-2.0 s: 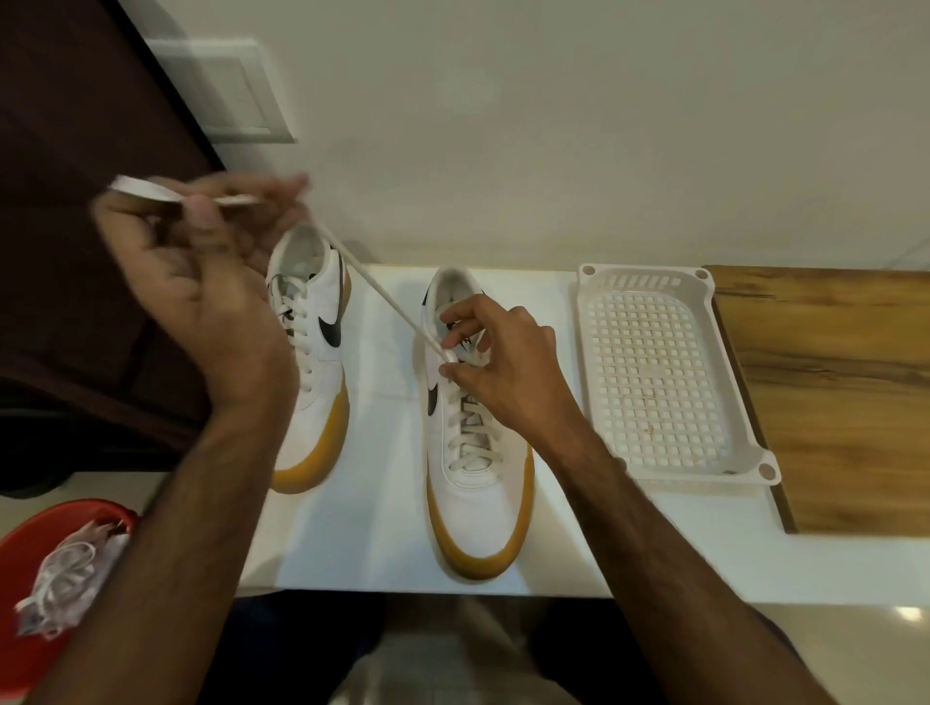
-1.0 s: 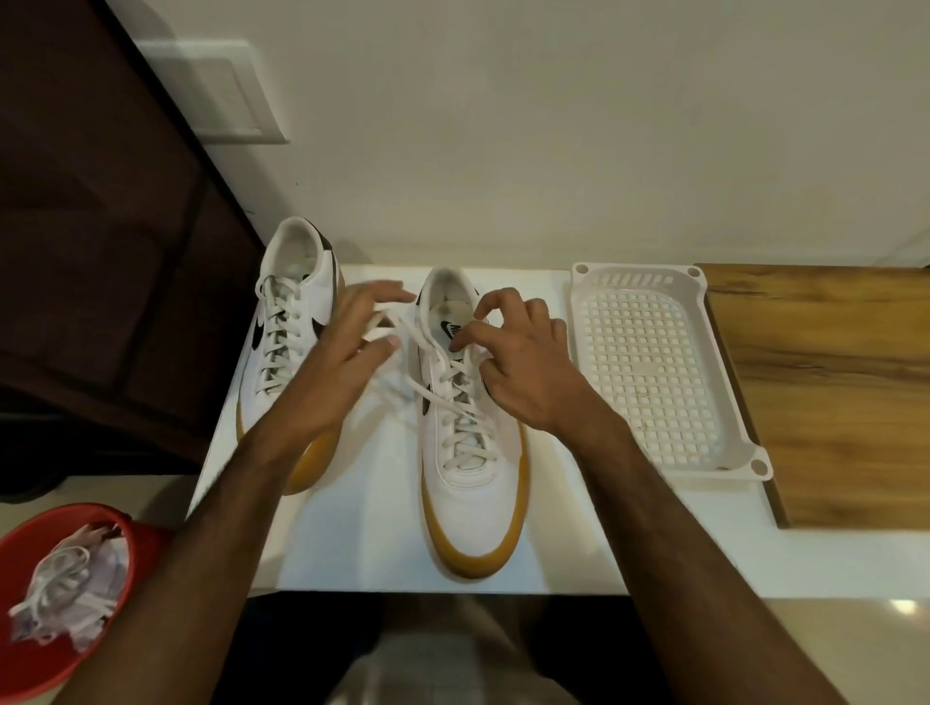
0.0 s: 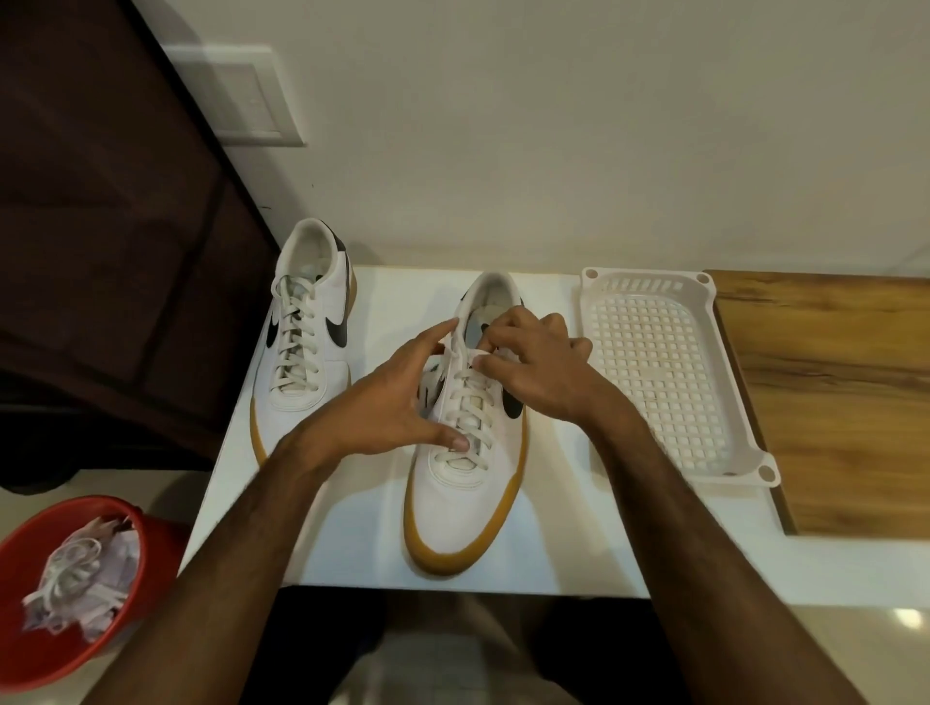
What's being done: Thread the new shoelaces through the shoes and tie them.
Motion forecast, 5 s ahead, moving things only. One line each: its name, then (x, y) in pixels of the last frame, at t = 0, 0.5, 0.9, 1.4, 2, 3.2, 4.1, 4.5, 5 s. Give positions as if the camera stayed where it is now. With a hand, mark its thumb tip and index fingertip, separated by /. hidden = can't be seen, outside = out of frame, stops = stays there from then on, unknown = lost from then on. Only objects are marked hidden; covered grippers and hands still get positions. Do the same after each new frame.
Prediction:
white sneaker with gum sole: (468, 436) (464, 439) (456, 411) (458, 413) (465, 407) (485, 411) (489, 411) (477, 409) (484, 400)
white shoelace: (465, 390) (456, 372) (463, 363) (467, 376) (476, 351) (516, 345) (520, 348) (494, 359) (501, 351)
left hand: (474, 445)/(462, 321) (367, 314)/(390, 303) (384, 307)/(404, 302) (479, 315)/(517, 317) (401, 388)/(412, 392) (510, 322)/(522, 313) (526, 307)/(527, 301) (478, 312)/(512, 296) (506, 437)/(484, 323)
right hand: (473, 353)/(478, 361) (458, 366)/(496, 375) (508, 369)/(514, 330) (536, 324)/(531, 349) (545, 284)/(516, 293) (569, 290)/(562, 319) (584, 311)/(563, 292) (568, 332)/(523, 314) (565, 360)/(534, 341)

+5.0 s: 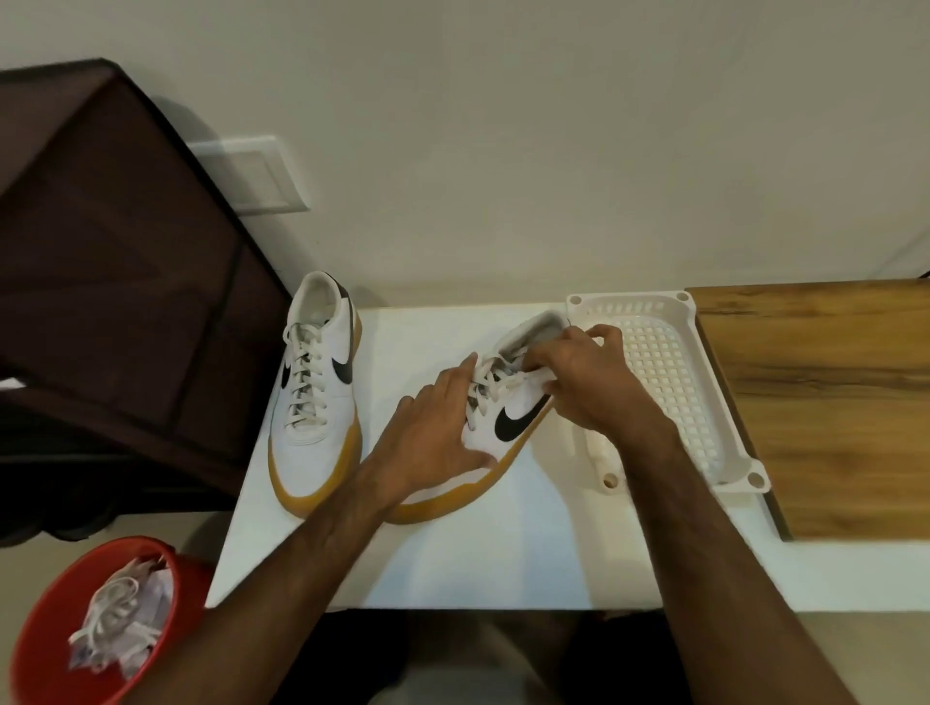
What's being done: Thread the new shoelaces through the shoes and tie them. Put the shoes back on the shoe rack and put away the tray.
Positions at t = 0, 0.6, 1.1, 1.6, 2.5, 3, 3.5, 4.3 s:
white sneaker with gum sole: (477, 424) (449, 418) (429, 438) (436, 463) (420, 473) (408, 461) (408, 464) (377, 457)
white sneaker with gum sole: (315, 395) (310, 395) (317, 398) (322, 398) (428, 405) (444, 454) (453, 442) (438, 495)
white shoelace: (491, 378) (446, 399) (421, 420) (403, 441) (361, 492) (348, 533) (360, 519) hidden
left hand: (500, 459)/(474, 353) (382, 367)/(371, 338) (346, 349)/(335, 323) (485, 393)/(480, 380) (425, 604)/(444, 576) (477, 633)/(452, 556) (486, 626)/(453, 555) (332, 572)/(311, 509)
right hand: (551, 382)/(521, 367) (532, 377)/(504, 368) (507, 386)/(468, 372) (505, 314)/(463, 302) (483, 440)/(496, 411) (491, 577)/(478, 445) (490, 567)/(482, 479) (436, 584)/(431, 512)

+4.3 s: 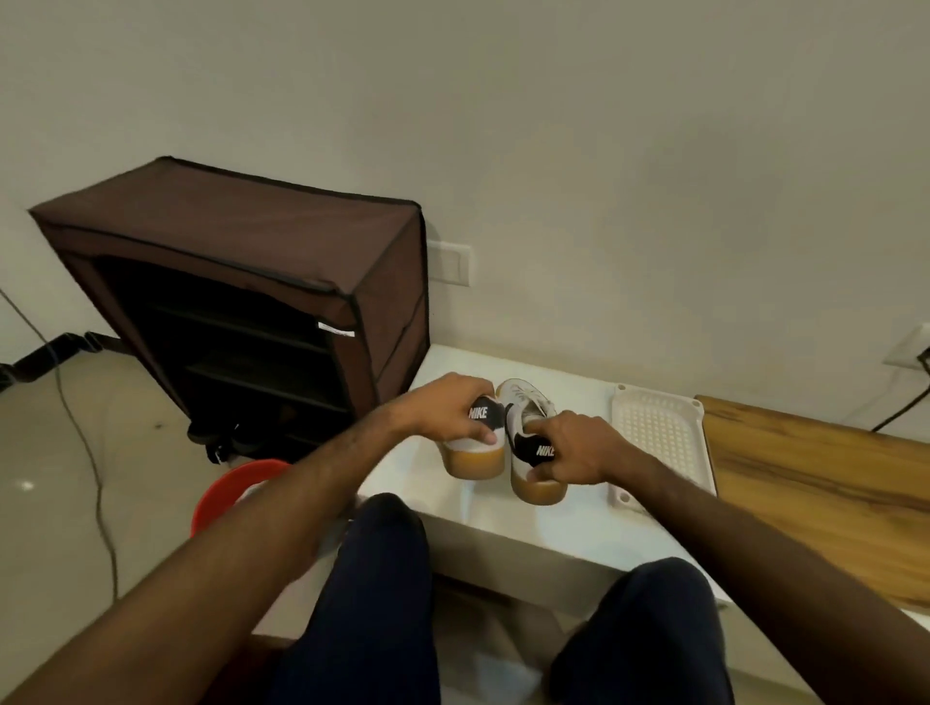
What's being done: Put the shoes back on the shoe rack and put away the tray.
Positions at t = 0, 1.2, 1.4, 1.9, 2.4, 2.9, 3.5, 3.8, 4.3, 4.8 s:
white sneaker with gum sole: (474, 439) (260, 385) (283, 386) (298, 387) (278, 383) (275, 398) stops
white sneaker with gum sole: (532, 440) (287, 393) (310, 388) (333, 393) (312, 398) (312, 407) stops
white shoelace: hidden (202, 362) (238, 358) (257, 364) (238, 368) (286, 372) (286, 372) (286, 372) (286, 372) hidden
white perforated plastic tray: (660, 445) (660, 445) (660, 445) (660, 445) (660, 445) (660, 445) (661, 453) (633, 442) (516, 345) (170, 334)
left hand: (496, 440)/(490, 414) (215, 422)/(224, 399) (254, 410)/(263, 384) (271, 408)/(269, 389) (284, 437)/(276, 403) (519, 439)/(523, 413) (621, 476)/(604, 457) (612, 458)/(612, 457) (486, 372)/(501, 362) (131, 371)/(157, 354)
right hand: (528, 473)/(529, 445) (234, 422)/(256, 404) (266, 407)/(280, 392) (287, 416)/(300, 395) (312, 434)/(311, 392) (562, 460)/(567, 431) (673, 521)/(656, 504) (668, 517)/(649, 507) (538, 419)/(511, 387) (213, 409)/(180, 388)

